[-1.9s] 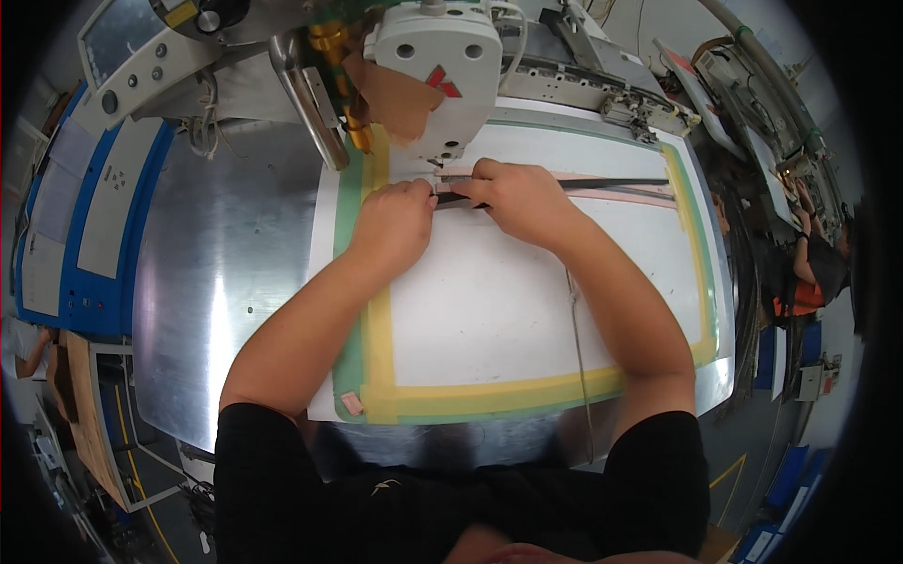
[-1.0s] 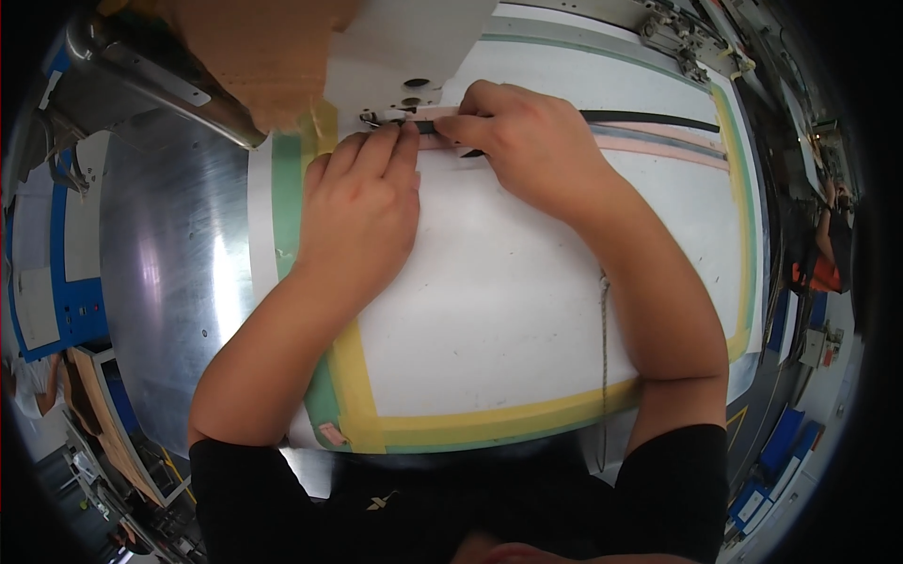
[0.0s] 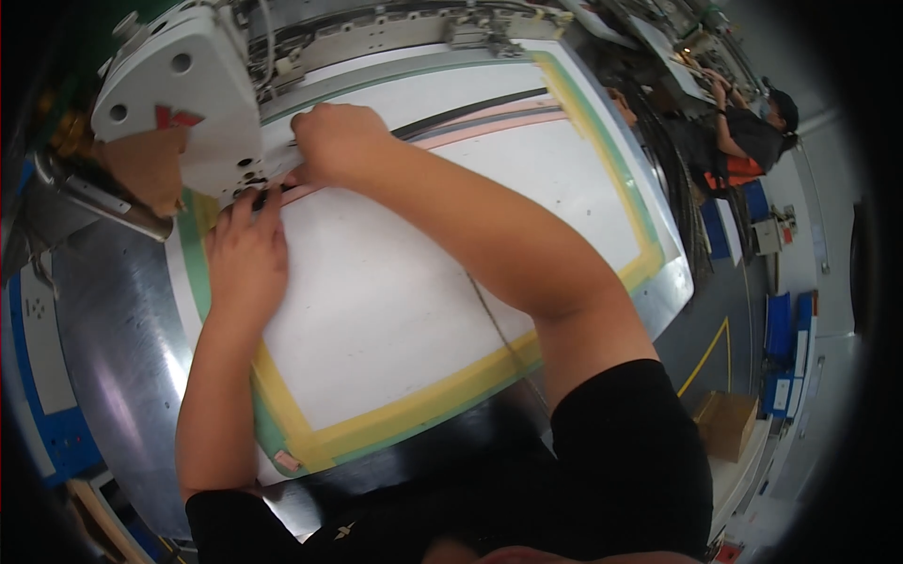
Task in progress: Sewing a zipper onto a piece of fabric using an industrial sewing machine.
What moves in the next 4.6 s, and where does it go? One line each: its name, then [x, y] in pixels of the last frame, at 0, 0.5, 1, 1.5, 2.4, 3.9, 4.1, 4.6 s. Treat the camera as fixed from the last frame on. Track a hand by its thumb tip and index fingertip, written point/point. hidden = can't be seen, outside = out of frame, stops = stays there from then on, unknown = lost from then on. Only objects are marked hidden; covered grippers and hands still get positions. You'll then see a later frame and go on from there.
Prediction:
left hand: [271, 226]/[275, 186] [275, 224]/[276, 187] [268, 225]/[269, 187] [276, 224]/[275, 186] [284, 223]/[278, 185] [296, 227]/[264, 184] stops
right hand: [298, 183]/[318, 145] [440, 134]/[467, 99] [541, 114]/[573, 95] [573, 96]/[585, 93] [339, 193]/[333, 180] [334, 197]/[326, 187] [330, 201]/[321, 180] [332, 203]/[324, 187]

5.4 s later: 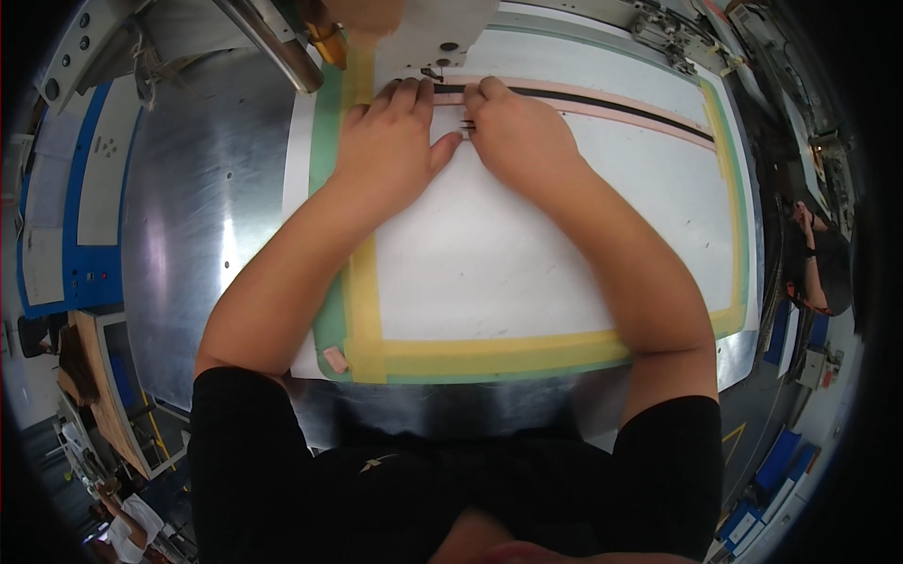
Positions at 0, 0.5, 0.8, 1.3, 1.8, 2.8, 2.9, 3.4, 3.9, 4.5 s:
black strap with metal clasp: [567, 97] [578, 99] [584, 100] [583, 99] [576, 96] [520, 85] [517, 83] [484, 81] [429, 82] [389, 83]
black thread snips on a cord: [468, 125] [467, 122] [473, 122] [529, 120] [524, 119] [557, 121] [570, 121] [580, 120] [549, 117] [563, 118]
left hand: [450, 135]/[425, 84] [449, 128]/[424, 82] [449, 128]/[434, 85] [441, 125]/[433, 85] [470, 130]/[453, 88] [507, 133]/[483, 81] [498, 132]/[473, 81] [496, 132]/[468, 80] [516, 135]/[488, 81] [509, 132]/[484, 78]
right hand: [484, 130]/[482, 112] [478, 125]/[477, 103] [486, 120]/[481, 103] [545, 121]/[527, 92] [548, 123]/[528, 96] [579, 126]/[554, 93] [592, 127]/[566, 95] [596, 122]/[577, 97] [577, 124]/[549, 94] [585, 122]/[559, 95]

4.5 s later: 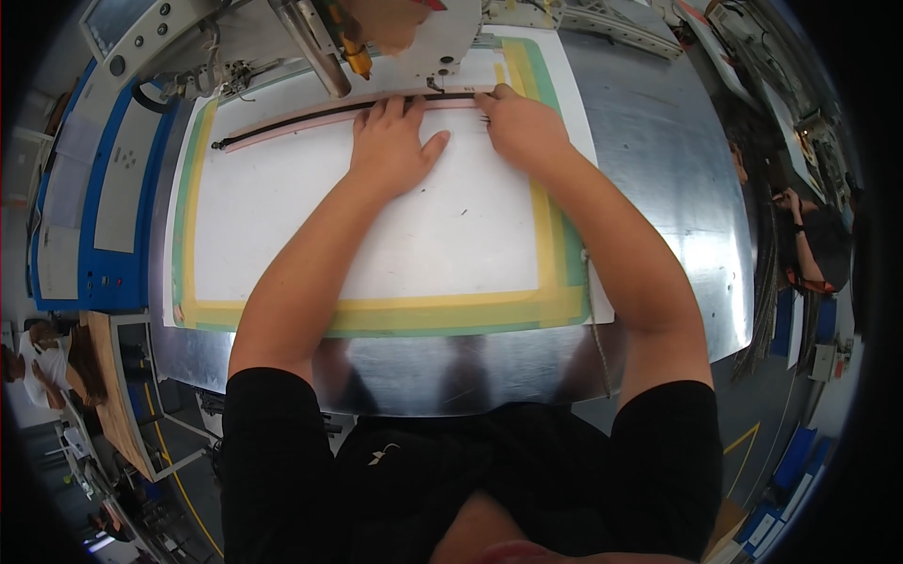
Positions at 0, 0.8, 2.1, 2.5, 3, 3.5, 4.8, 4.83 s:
black strap with metal clasp: [347, 109] [315, 115] [345, 109] stops
black thread snips on a cord: [487, 120] [452, 128] [486, 100] [486, 93] [603, 159] [623, 213] stops
left hand: [440, 136]/[419, 97] [440, 135]/[421, 97] [299, 153]/[279, 125] unknown
right hand: [504, 120]/[484, 102] [456, 132]/[448, 112] [490, 116]/[489, 92] [490, 101]/[490, 86] [592, 163]/[595, 137] [586, 431]/[579, 428] [573, 450]/[575, 449] [573, 451]/[576, 448]

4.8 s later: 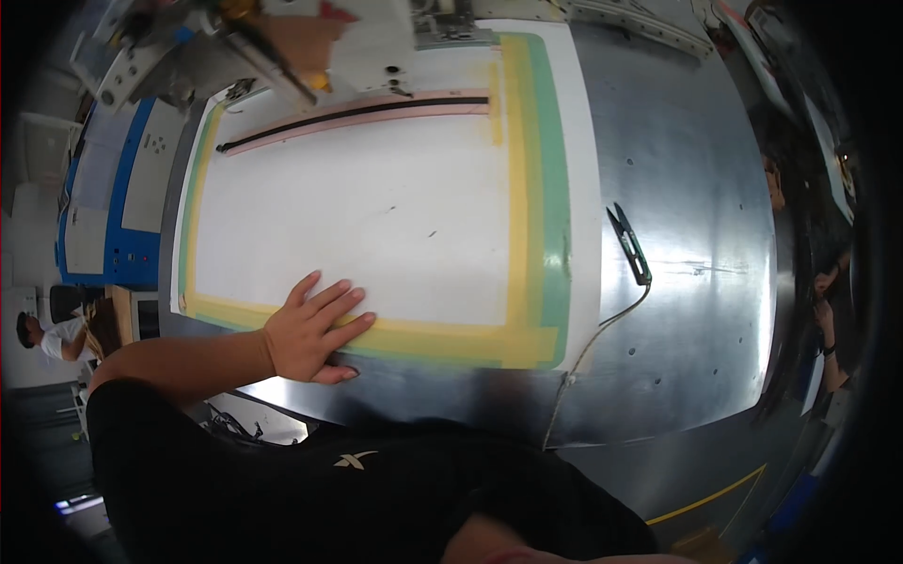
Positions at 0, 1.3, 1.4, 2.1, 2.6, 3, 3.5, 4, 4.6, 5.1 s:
black strap with metal clasp: [346, 114] [379, 97] [391, 94] [476, 97] [539, 104] [548, 104] [567, 101] [551, 97] stops
black thread snips on a cord: [629, 245] [667, 241] [672, 236] [450, 103] [517, 123] [516, 121] [452, 77] [477, 83] [467, 107] [450, 117]
left hand: [348, 376]/[365, 319] [276, 152]/[251, 132] [288, 149]/[260, 128] [383, 144]/[361, 103] [441, 156]/[426, 98] [411, 134]/[403, 92] [421, 139]/[417, 111] [416, 145]/[411, 123] [402, 132]/[392, 95] [420, 138]/[408, 92]
right hand: [556, 481]/[561, 478] [677, 248]/[678, 233] [679, 243]/[680, 230] [476, 106]/[466, 96] [542, 126]/[516, 103] [535, 124]/[514, 102] [434, 103]/[442, 94] [457, 109]/[464, 111] [471, 114]/[467, 96] [462, 121]/[458, 112]

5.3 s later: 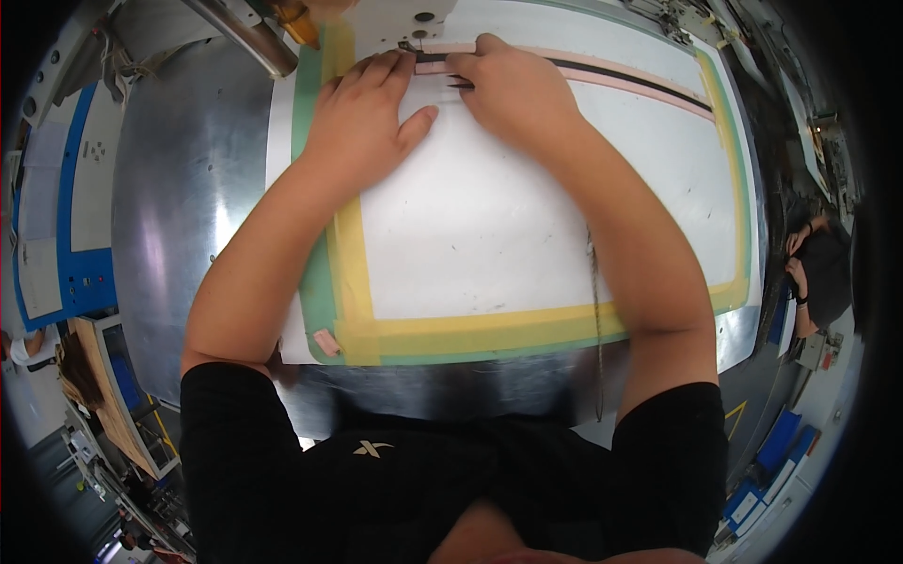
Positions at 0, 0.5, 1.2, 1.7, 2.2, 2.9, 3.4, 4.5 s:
black strap with metal clasp: [562, 63] [563, 62] [562, 63] [560, 62] [564, 62] [559, 58] [520, 53] [525, 49]
black thread snips on a cord: [463, 83] [465, 83] [469, 86] [462, 85] [464, 77] [498, 75] [541, 77] [614, 91]
left hand: [426, 108]/[405, 55] [430, 106]/[407, 54] [433, 106]/[408, 53] [431, 104]/[406, 51] [430, 101]/[404, 50] [461, 102]/[428, 49] [457, 103]/[420, 51] [508, 107]/[475, 45]
right hand: [475, 89]/[458, 67] [474, 88]/[465, 72] [474, 89]/[465, 69] [475, 87]/[462, 67] [486, 81]/[460, 61] [514, 81]/[491, 58] [559, 82]/[529, 58] [624, 97]/[602, 68]

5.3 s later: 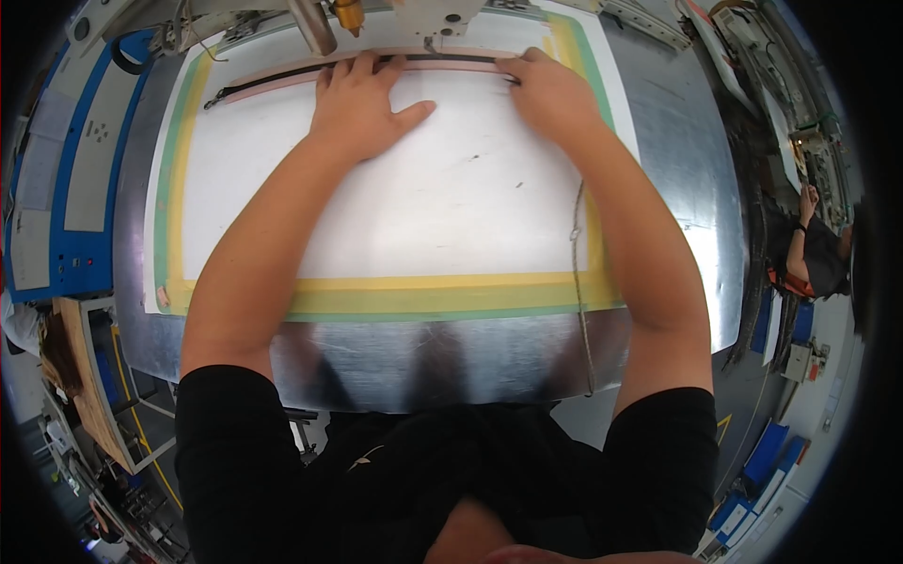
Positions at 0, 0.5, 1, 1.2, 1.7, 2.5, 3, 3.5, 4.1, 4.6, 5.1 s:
black strap with metal clasp: [381, 58] [351, 64] [341, 65] [339, 67] [338, 69] [315, 81] [311, 77] [294, 195] [278, 209] [278, 188] [292, 199]
black thread snips on a cord: [514, 80] [514, 86] [513, 82] [524, 84] [523, 93] [498, 96] [508, 95] [520, 91] [461, 78] [560, 141] [560, 143]
left hand: [421, 106]/[398, 59] [425, 108]/[401, 58] [474, 110]/[445, 58] [485, 112]/[459, 61] [494, 114]/[469, 63] [189, 110]/[182, 101] [148, 107]/[146, 136] [168, 317]/[178, 340] [151, 325]/[171, 350] [165, 286]/[154, 283] [255, 264]/[251, 251]
right hand: [524, 83]/[503, 66] [523, 91]/[508, 69] [518, 87]/[502, 68] [524, 89]/[510, 71] [526, 99]/[514, 80] [512, 107]/[502, 88] [512, 107]/[507, 93] [510, 105]/[518, 88] [483, 95]/[470, 86] [566, 153]/[558, 129] [565, 154]/[558, 133]

